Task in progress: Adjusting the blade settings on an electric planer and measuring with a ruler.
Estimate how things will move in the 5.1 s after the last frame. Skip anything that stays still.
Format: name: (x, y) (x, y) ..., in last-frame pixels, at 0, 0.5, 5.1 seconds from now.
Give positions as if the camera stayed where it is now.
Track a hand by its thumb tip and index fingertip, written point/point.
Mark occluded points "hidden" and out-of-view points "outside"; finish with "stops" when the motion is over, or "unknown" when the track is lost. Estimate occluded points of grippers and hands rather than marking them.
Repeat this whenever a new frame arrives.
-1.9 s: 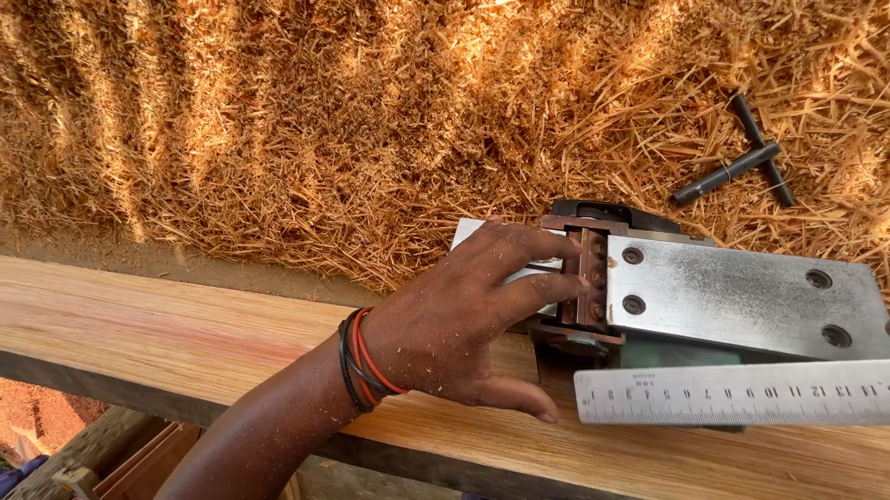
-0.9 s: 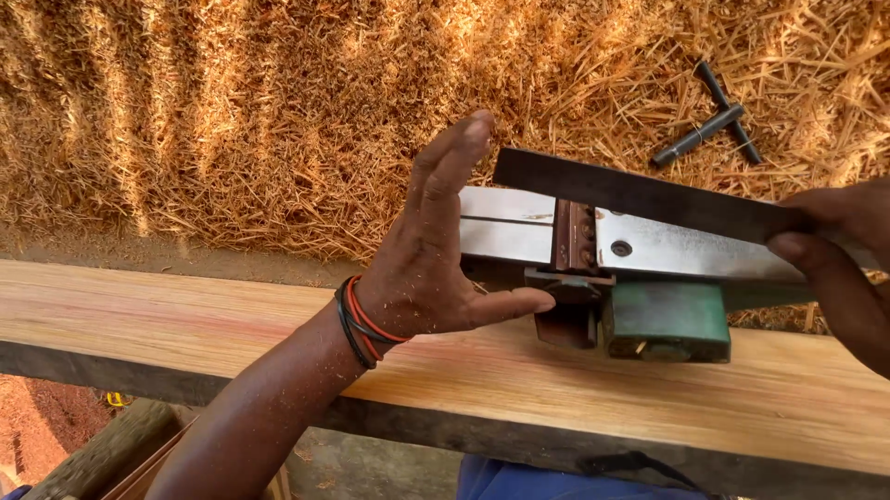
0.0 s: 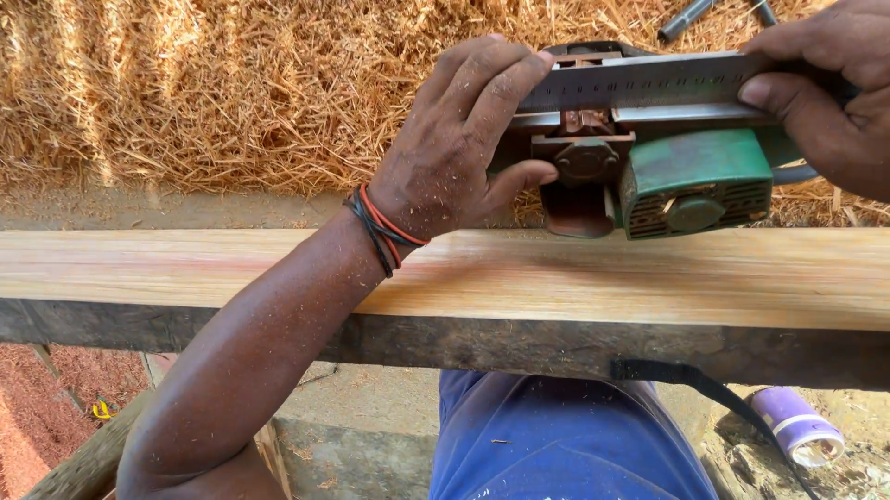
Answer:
steel try square ruler: (640, 82) (607, 104) (630, 109)
left hand: (548, 177)/(533, 65) (518, 178)/(542, 134) (521, 172)/(560, 129)

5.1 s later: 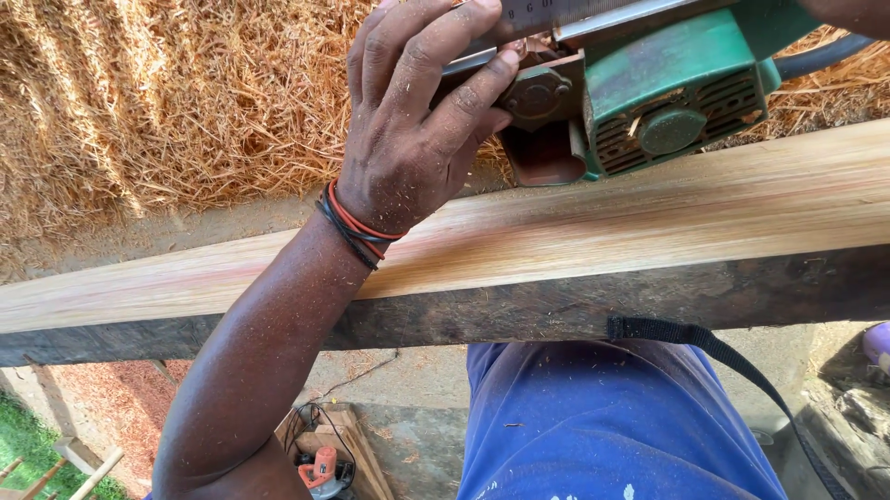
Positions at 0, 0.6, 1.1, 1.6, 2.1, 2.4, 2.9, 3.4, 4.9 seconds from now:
steel try square ruler: (563, 8) outside outside outside outside stops
left hand: (493, 123)/(516, 61) (498, 123)/(505, 64) (524, 124)/(524, 7) (533, 98)/(546, 23) (520, 100)/(522, 33) (506, 112)/(523, 31) (503, 115)/(515, 36) (500, 113)/(508, 32) (500, 25)/(506, 38)

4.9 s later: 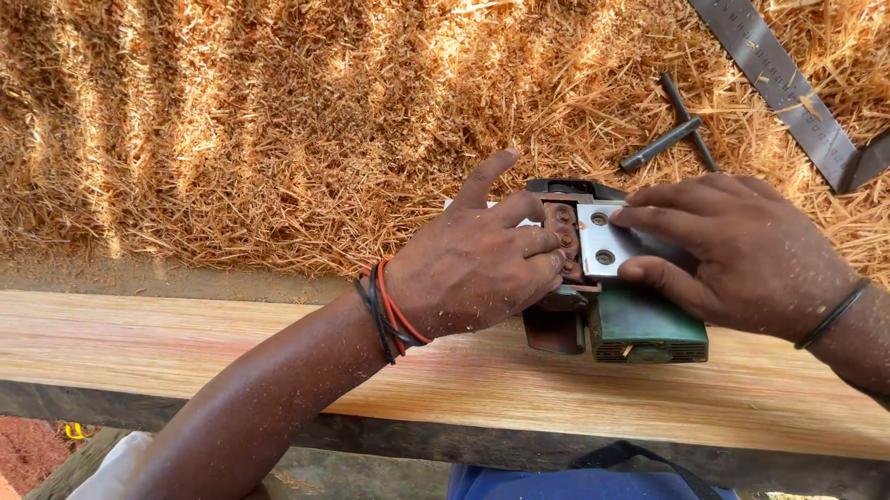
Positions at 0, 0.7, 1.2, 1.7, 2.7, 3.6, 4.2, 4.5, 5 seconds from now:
black T-handle socket wrench: (673, 136) (673, 136) (673, 136) (673, 131) (600, 187) (585, 189) (589, 192) (588, 190) (630, 152)
left hand: (542, 275)/(541, 274) (546, 281)/(546, 263) (556, 286)/(556, 263) (550, 310)/(560, 256) (539, 315)/(565, 259) (537, 315)/(558, 262) (539, 315)/(561, 259) (537, 314)/(560, 258) (550, 284)/(538, 266)
right hand: (626, 264)/(633, 209) (629, 272)/(625, 216) (697, 162)/(724, 151) (690, 114)/(727, 103) (621, 154)/(639, 127) (582, 164)/(603, 140) (583, 166)/(600, 135) (580, 171)/(599, 144) (628, 122)/(648, 107)

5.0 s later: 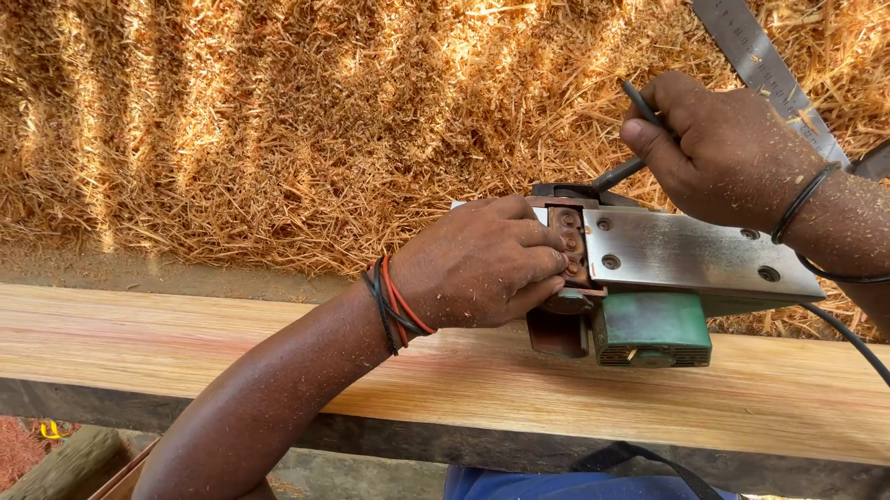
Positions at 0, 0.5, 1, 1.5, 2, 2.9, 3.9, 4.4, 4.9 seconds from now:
steel try square ruler: (769, 78) (769, 78) (769, 78) (769, 78) (769, 78) (769, 78) (737, 41) (700, 77) (656, 120)
black T-handle socket wrench: (633, 165) (635, 168) (642, 279) (651, 276) (631, 278) (620, 279) (687, 147) stops
left hand: (558, 291)/(545, 273) (555, 291)/(549, 278) (554, 288)/(562, 269) (552, 288)/(560, 268) (551, 288)/(558, 269) (549, 287)/(558, 269) (547, 315)/(579, 266) (552, 311)/(552, 281) (556, 313)/(571, 281)
right hand: (633, 137)/(652, 123) (649, 157)/(667, 140) (669, 292)/(680, 268) (665, 290)/(675, 267) (663, 292)/(671, 268) (651, 284)/(656, 265) (769, 138)/(826, 118) unknown

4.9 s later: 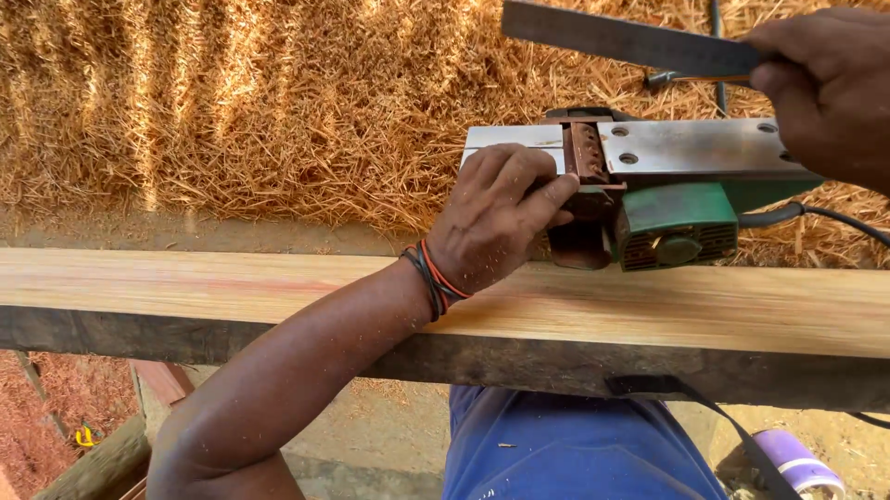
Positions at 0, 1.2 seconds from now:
steel try square ruler: (647, 44) (676, 73)
right hand: (804, 72)/(797, 45) (714, 105)/(701, 87)

